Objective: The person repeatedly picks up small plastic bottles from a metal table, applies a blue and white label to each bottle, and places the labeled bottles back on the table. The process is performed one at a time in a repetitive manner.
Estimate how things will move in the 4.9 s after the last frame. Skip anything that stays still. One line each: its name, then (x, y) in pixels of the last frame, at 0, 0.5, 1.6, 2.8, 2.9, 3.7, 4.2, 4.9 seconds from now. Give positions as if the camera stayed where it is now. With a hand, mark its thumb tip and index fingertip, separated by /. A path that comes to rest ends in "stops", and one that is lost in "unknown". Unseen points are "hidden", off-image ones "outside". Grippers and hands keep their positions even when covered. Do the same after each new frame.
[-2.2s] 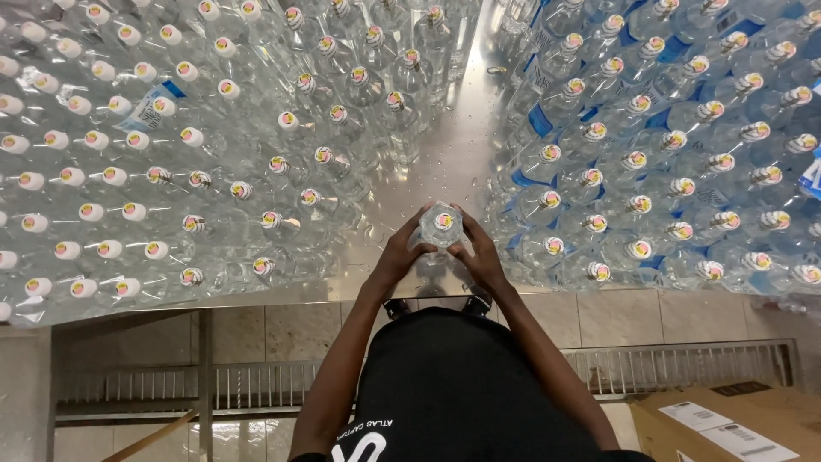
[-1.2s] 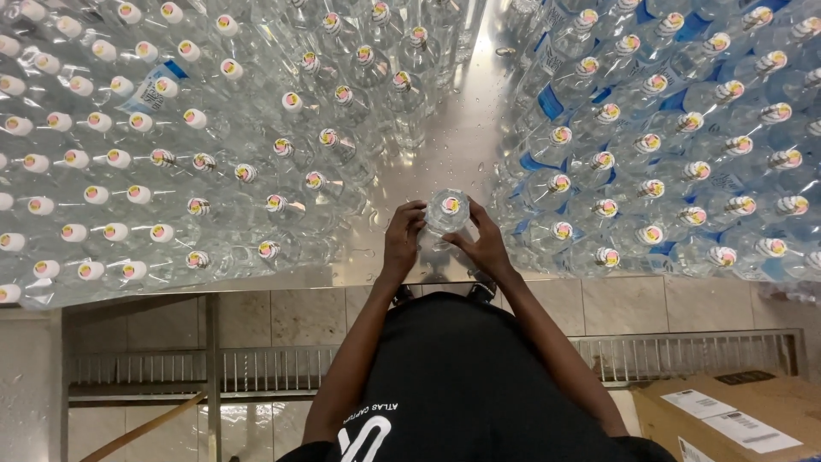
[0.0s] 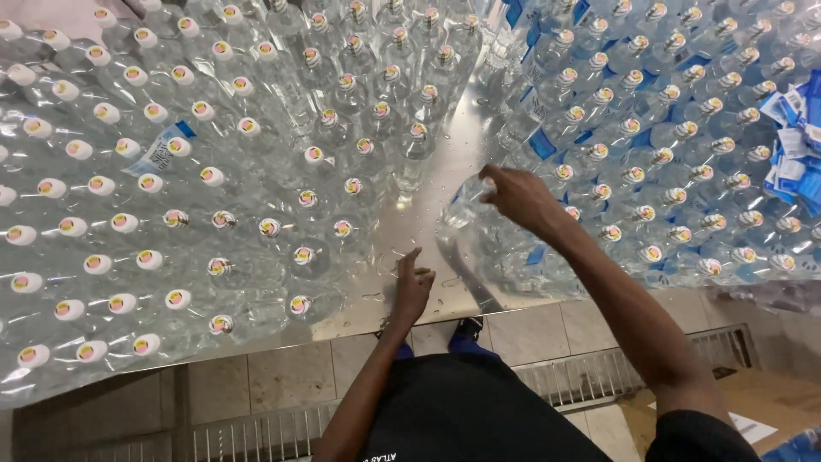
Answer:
clear plastic bottle: (467, 203) (506, 105) hidden hidden hidden hidden hidden hidden
clear plastic bottle: (412, 154) (412, 154) (412, 154) (426, 217) (402, 236) (361, 278) (358, 270) (349, 245)
clear plastic bottle: hidden hidden (466, 29) (478, 127) (472, 127) (458, 134) (442, 137) (445, 137)
left hand: (433, 272)/(419, 249) (423, 274)/(413, 258) (390, 181)/(417, 159) (399, 227)/(420, 218) (378, 248)/(398, 238) (338, 288)/(358, 271) (357, 286)/(356, 273) (345, 268)/(356, 253)
right hand: (483, 201)/(483, 187) (520, 100)/(521, 95) outside/(424, 10) (468, 100)/(469, 114) (465, 114)/(455, 117) (470, 145)/(448, 137) (457, 160)/(437, 143) (464, 168)/(454, 153)

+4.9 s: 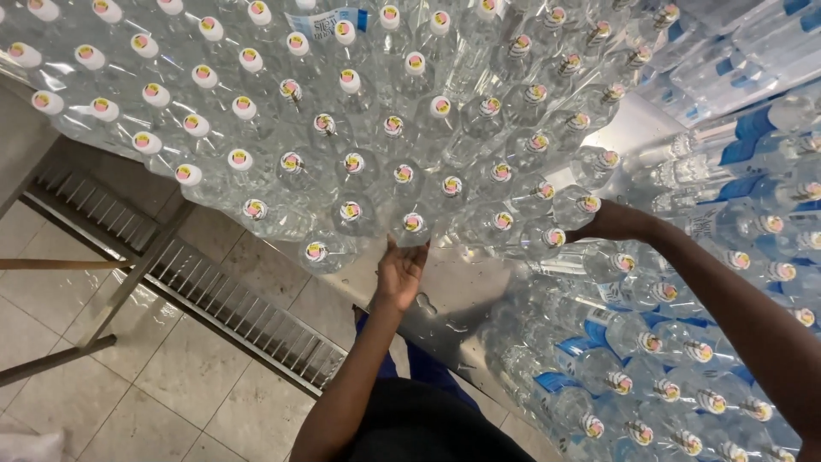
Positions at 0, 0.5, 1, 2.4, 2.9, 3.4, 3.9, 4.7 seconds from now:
clear plastic bottle: (410, 226) (395, 206) stops
clear plastic bottle: (490, 223) (490, 223) (490, 223) (426, 268) (380, 252) stops
clear plastic bottle: (535, 239) (527, 239) (524, 239) (469, 253) (467, 257) (431, 241) stops
clear plastic bottle: (584, 262) (584, 262) (584, 262) hidden (567, 264) (498, 291) (397, 309) (349, 290)
clear plastic bottle: (573, 208) (570, 209) (566, 213) (508, 206) stops
left hand: (390, 238)/(409, 235) (381, 226)/(400, 234) (379, 224)/(398, 221) (457, 275)/(394, 257) (457, 276)/(454, 267) (420, 272)/(421, 263) (394, 340)/(361, 289) (374, 299)/(336, 269)
right hand: (564, 249)/(565, 226) (549, 244)/(547, 220) (545, 242)/(542, 219) (488, 242)/(489, 237) (584, 280)/(587, 243) (502, 317)/(501, 276) (381, 338)/(384, 297) (544, 192)/(588, 169)

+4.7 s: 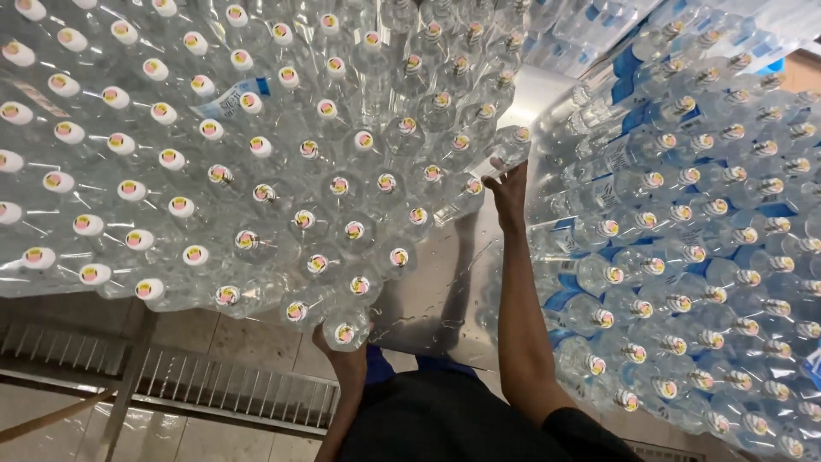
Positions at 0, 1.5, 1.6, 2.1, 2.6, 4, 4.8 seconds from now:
clear plastic bottle: (458, 200) (458, 200) (458, 200) (458, 200) (450, 217) (449, 225) hidden
clear plastic bottle: (504, 153) (397, 124) (392, 119) hidden hidden hidden hidden
left hand: (371, 328)/(325, 314) (360, 327)/(316, 313) (361, 328)/(318, 314) (354, 326)/(318, 318) (359, 324)/(312, 312) (360, 321)/(315, 313) (346, 349)/(325, 338)
right hand: (482, 177)/(511, 143) (398, 137)/(393, 118) (394, 124)/(381, 106) (478, 126)/(475, 105) (463, 209)/(459, 151) (447, 198)/(447, 176) (446, 210)/(461, 187)

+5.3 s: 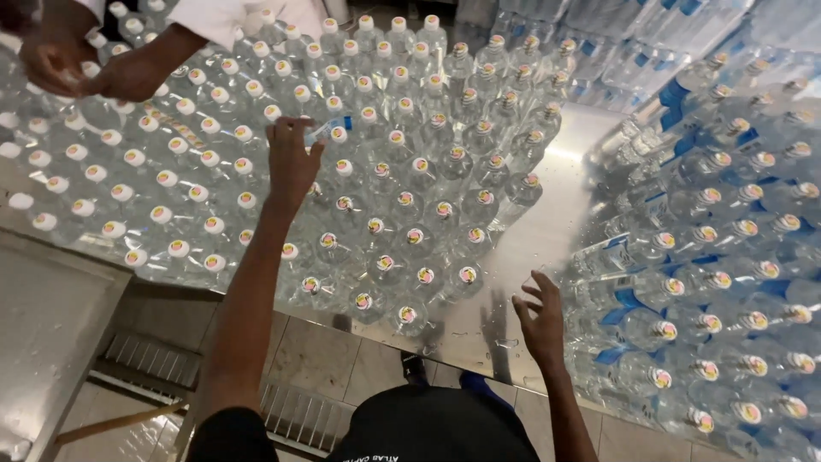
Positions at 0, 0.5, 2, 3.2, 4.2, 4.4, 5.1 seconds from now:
clear plastic bottle: (460, 278) (460, 278) (460, 278) (460, 278) (460, 278) (460, 278) (539, 313)
blue and white label: (327, 130) (332, 147) (532, 366) (527, 370) (557, 349) (573, 326) (564, 325)
left hand: (324, 143)/(314, 125) (334, 160)/(321, 136) (529, 362)/(545, 361) (544, 376)/(538, 347) (562, 337)/(555, 333) (576, 323)/(573, 321) (554, 311)/(560, 319)
right hand: (515, 296)/(535, 273) (470, 323)/(499, 290) (535, 398)/(554, 420) (558, 328)/(555, 347) (583, 355)/(589, 348) (592, 345)/(597, 335) (603, 346)/(594, 325)

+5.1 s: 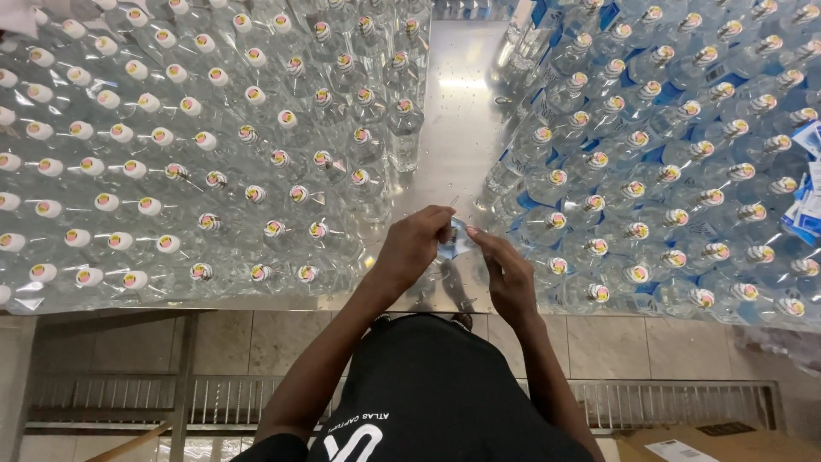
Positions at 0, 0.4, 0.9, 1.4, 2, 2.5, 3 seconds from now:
clear plastic bottle: (454, 239) (454, 240) (449, 238) (450, 239) (448, 238) (446, 238) (431, 238)
left hand: (439, 229)/(443, 235) (432, 245)/(455, 234) (455, 245)/(451, 210) (454, 257)/(445, 210) (453, 270)/(433, 210) (436, 257)/(433, 258) (412, 234)/(414, 235)
right hand: (485, 250)/(468, 232) (475, 260)/(458, 256) (458, 261)/(463, 244) (452, 264)/(473, 234) (447, 264)/(474, 228) (452, 263)/(474, 229) (439, 239)/(438, 205)

